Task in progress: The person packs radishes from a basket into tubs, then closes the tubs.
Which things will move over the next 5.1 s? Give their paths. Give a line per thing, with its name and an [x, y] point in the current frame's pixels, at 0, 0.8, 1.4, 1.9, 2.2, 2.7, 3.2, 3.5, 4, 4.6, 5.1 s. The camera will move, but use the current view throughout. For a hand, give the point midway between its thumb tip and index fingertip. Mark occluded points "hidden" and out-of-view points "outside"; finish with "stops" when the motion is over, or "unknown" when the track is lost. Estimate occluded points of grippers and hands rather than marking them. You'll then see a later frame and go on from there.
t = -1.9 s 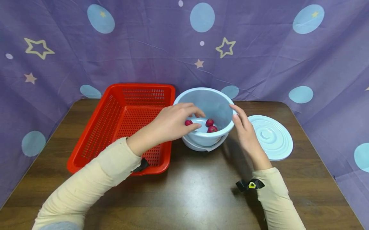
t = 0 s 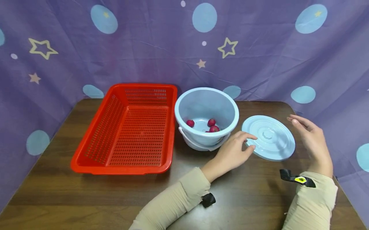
light blue round lid: [268, 137] [268, 137] [268, 137] [269, 133] [277, 128] [288, 120] [294, 113] [283, 106] [259, 95] [229, 94] [210, 102]
left hand: [252, 142] [248, 136] [248, 138] [249, 135] [253, 132] [261, 128] [268, 127] [257, 118] [234, 105] [195, 95] [178, 105]
right hand: [287, 118] [288, 129] [286, 129] [292, 127] [303, 125] [322, 119] [332, 112] [320, 106] [296, 98] [262, 104] [237, 109]

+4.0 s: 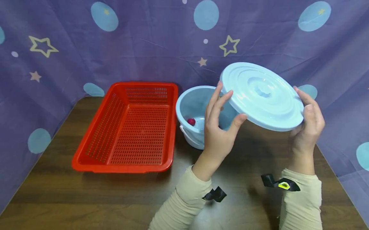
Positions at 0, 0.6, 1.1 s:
light blue round lid: [262, 95] [232, 94] [212, 101]
left hand: [236, 104] [196, 94] [179, 104]
right hand: [298, 97] [264, 103] [238, 108]

